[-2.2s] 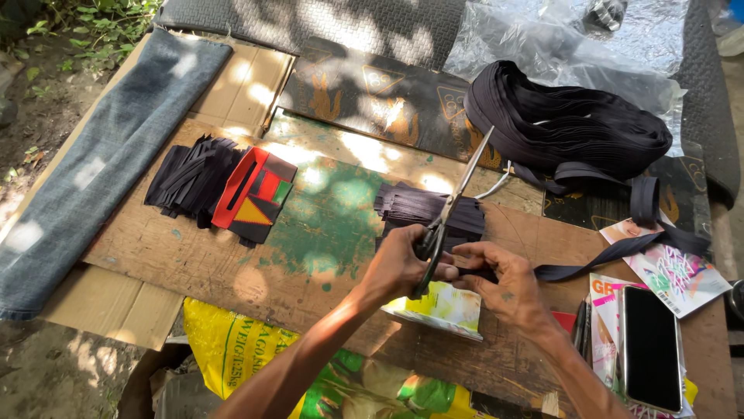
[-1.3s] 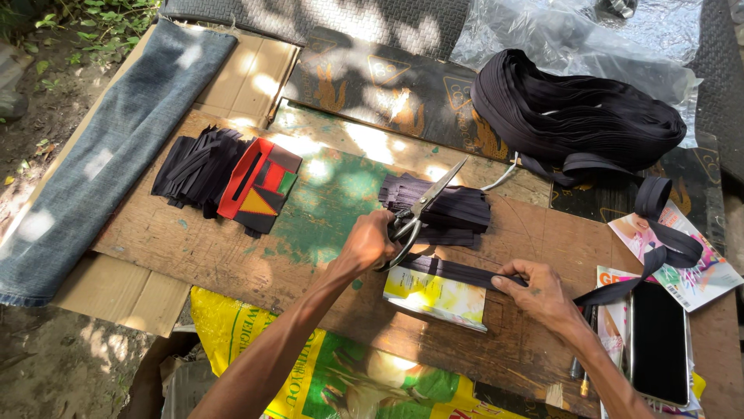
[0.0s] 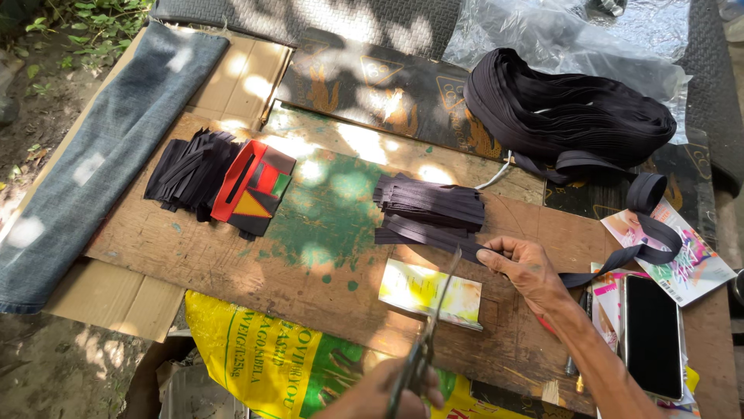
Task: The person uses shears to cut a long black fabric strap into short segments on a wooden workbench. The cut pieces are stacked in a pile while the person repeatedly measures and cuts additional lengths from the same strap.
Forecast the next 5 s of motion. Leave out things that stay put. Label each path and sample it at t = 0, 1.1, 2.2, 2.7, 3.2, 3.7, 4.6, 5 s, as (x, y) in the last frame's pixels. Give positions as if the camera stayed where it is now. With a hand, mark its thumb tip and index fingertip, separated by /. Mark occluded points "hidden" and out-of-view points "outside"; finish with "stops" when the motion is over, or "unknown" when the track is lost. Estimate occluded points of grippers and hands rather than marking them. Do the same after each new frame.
black-handled metal shears: (428, 334) (452, 319) (413, 219) (414, 193) (411, 187) (413, 205) (410, 216) (411, 215)
long black fabric strap: (472, 249) (486, 258) (460, 279) (467, 253) (466, 251) (481, 275) (473, 276) (473, 276)
left hand: (422, 408)/(436, 384) (461, 376)/(448, 379) (409, 266)/(398, 257) (398, 229)/(398, 223) (405, 229)/(394, 222) (404, 250)/(392, 244) (386, 246)/(388, 237) (381, 248)/(388, 240)
right hand: (480, 257)/(479, 254) (484, 262)/(483, 261) (468, 285)/(468, 283) (469, 260)/(486, 233) (477, 261)/(479, 251) (497, 280)/(498, 285) (490, 279)/(492, 277) (490, 282)/(494, 281)

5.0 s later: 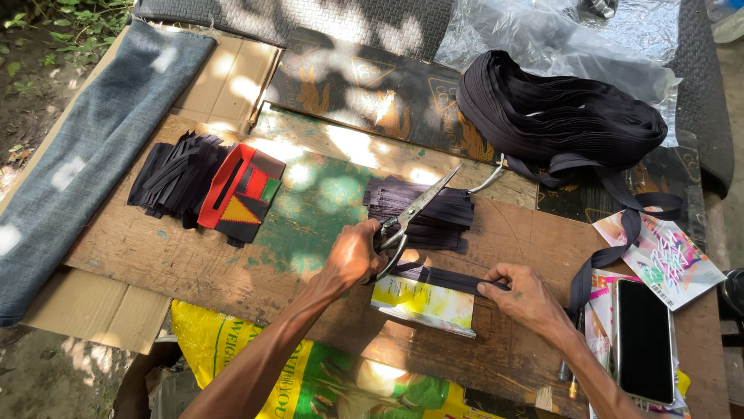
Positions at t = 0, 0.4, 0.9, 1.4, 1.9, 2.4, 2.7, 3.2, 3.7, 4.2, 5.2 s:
black-handled metal shears: (402, 221) (349, 211) (441, 329) (444, 320) (438, 322) (377, 238) (384, 229) (399, 211) (404, 217) (405, 220) (433, 349)
long black fabric strap: (465, 283) (465, 255) (471, 254) (473, 258) (482, 258) (454, 277) (453, 273) (458, 271) (467, 281) (466, 282) (469, 256)
left hand: (372, 255)/(379, 246) (372, 263)/(369, 247) (434, 402)/(442, 377) (454, 384)/(446, 372) (445, 378)/(432, 382) (397, 281)/(378, 277) (404, 283)/(389, 272) (412, 254)/(394, 246) (377, 252)/(380, 242) (383, 252)/(385, 244) outside/(439, 396)
right hand: (482, 288)/(487, 287) (472, 262)/(473, 260) (474, 262)/(473, 262) (473, 265)/(471, 262) (479, 268)/(481, 263) (439, 291)/(444, 279) (442, 284)/(445, 256) (472, 283)/(477, 279) (486, 286)/(489, 283) (485, 286)/(488, 284) (480, 262)/(480, 261)

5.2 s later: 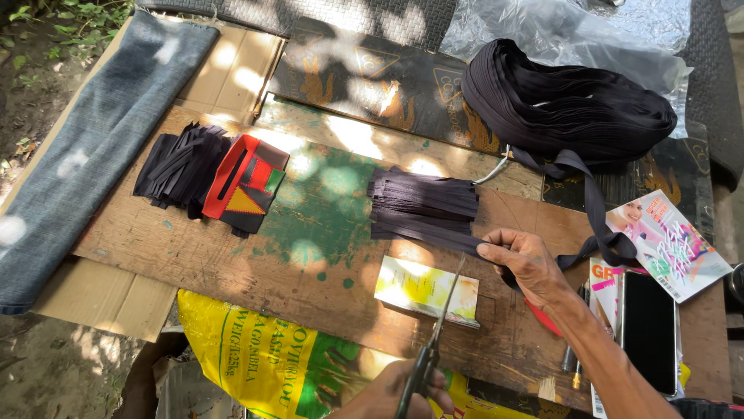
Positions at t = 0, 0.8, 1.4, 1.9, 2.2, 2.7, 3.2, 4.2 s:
black-handled metal shears: (435, 336) (448, 317) (419, 284) (396, 262) (398, 263) (397, 262) (414, 239) (445, 203)
long black fabric strap: (472, 244) (479, 248) (592, 215) (592, 215) (524, 226) (522, 240) (495, 249) (522, 248)
left hand: (429, 414)/(441, 383) (452, 377)/(452, 357) (431, 336)/(423, 337) (411, 312)/(403, 312) (413, 312)/(404, 313) (415, 312)/(404, 308) (436, 288)/(420, 282) (484, 260)/(464, 247)
right hand: (483, 250)/(482, 249) (478, 255)/(476, 254) (496, 238)/(502, 215) (545, 229)/(542, 217) (530, 235)/(530, 221) (526, 246)/(525, 240) (521, 257)/(512, 246) (532, 231)/(516, 217)

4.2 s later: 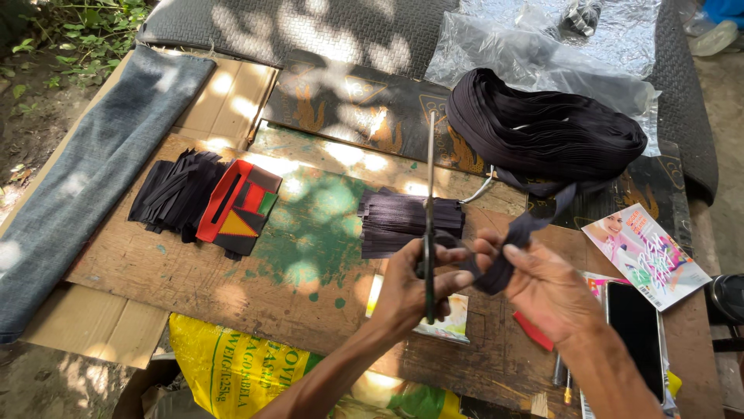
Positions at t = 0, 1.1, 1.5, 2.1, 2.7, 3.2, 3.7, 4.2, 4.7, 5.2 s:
black-handled metal shears: (429, 221) (399, 211) (446, 229) (407, 230) (400, 217) (398, 224) stops
long black fabric strap: (502, 263) (494, 263) (477, 264) (473, 284) (439, 275) (436, 284) (450, 287) (449, 289) (455, 286) (455, 287)
left hand: (466, 275)/(448, 263) (398, 263)/(380, 257) (439, 289)/(423, 274) (408, 275)/(391, 267) (407, 260)/(389, 258) (398, 274)/(385, 259) (372, 259)/(373, 249) (373, 260)/(371, 250) (371, 253)/(375, 247) (372, 260)/(374, 253)
right hand: (513, 247)/(498, 234) (560, 254)/(559, 281) (443, 300)/(442, 280) (491, 286)/(496, 291) (437, 286)/(443, 294) (450, 291)/(454, 298) (467, 293)/(470, 293) (466, 294)/(469, 296) (473, 292)/(476, 292) (474, 293)/(479, 293)

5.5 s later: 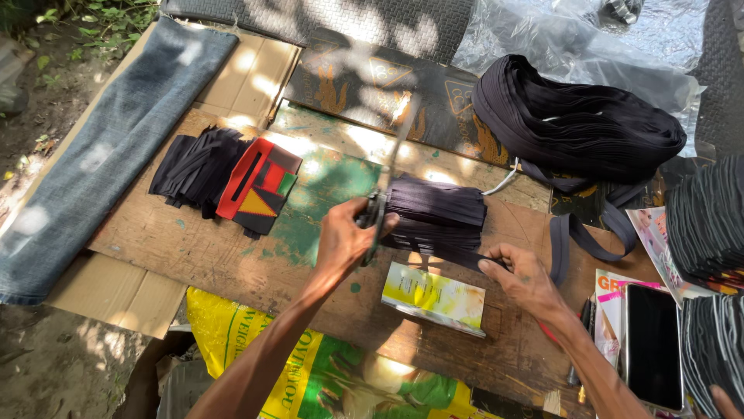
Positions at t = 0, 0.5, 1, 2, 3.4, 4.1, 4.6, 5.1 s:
black-handled metal shears: (382, 189) (440, 337) (449, 315) (449, 315) (439, 321) (434, 221) (402, 211) (406, 212)
long black fabric strap: (473, 261) (470, 245) (479, 249) (480, 250) (488, 257) (468, 279) (474, 282) (473, 282)
left hand: (388, 226)/(382, 224) (436, 410)/(446, 384) (446, 380)/(450, 360) (445, 382)/(449, 362) (444, 373)/(433, 371) (446, 271)/(425, 261) (385, 246)/(385, 240) (383, 244)/(385, 238)
right hand: (482, 267)/(484, 268) (479, 253)/(476, 249) (479, 259)/(477, 256) (478, 260)/(477, 256) (482, 267)/(482, 263) (458, 286)/(462, 276) (491, 286)/(493, 287) (489, 288)/(492, 286)

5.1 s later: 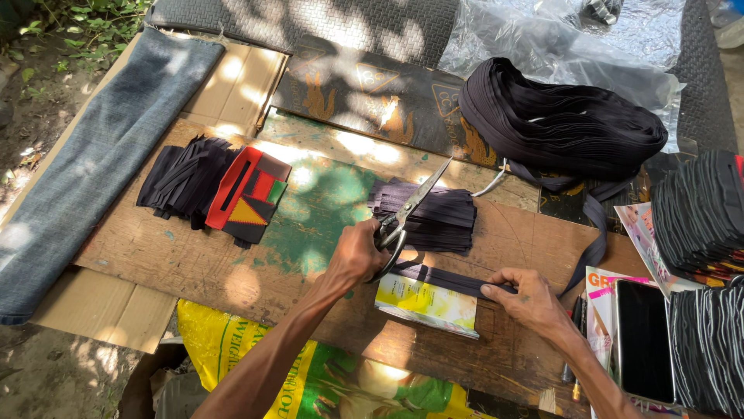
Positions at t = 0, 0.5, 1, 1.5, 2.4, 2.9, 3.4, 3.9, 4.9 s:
black-handled metal shears: (401, 216) (401, 216) (386, 298) (445, 338) (441, 336) (322, 255) (328, 260) (326, 266) (368, 161)
long black fabric strap: (468, 285) (469, 285) (464, 264) (474, 265) (478, 266) (493, 274) (496, 280) (493, 283) (484, 204)
left hand: (378, 248)/(380, 242) (377, 252)/(384, 246) (391, 357)/(395, 327) (443, 406)/(448, 387) (454, 390)/(437, 394) (327, 294)/(317, 294) (336, 297)/(316, 295) (335, 302)/(315, 297) (381, 188)/(378, 187)
right hand: (485, 291)/(488, 289) (485, 289)/(489, 288) (466, 269)/(468, 267) (475, 273)/(474, 272) (474, 272)/(475, 270) (483, 273)/(490, 272) (486, 277)/(495, 276) (486, 283)/(496, 283) (477, 201)/(475, 195)

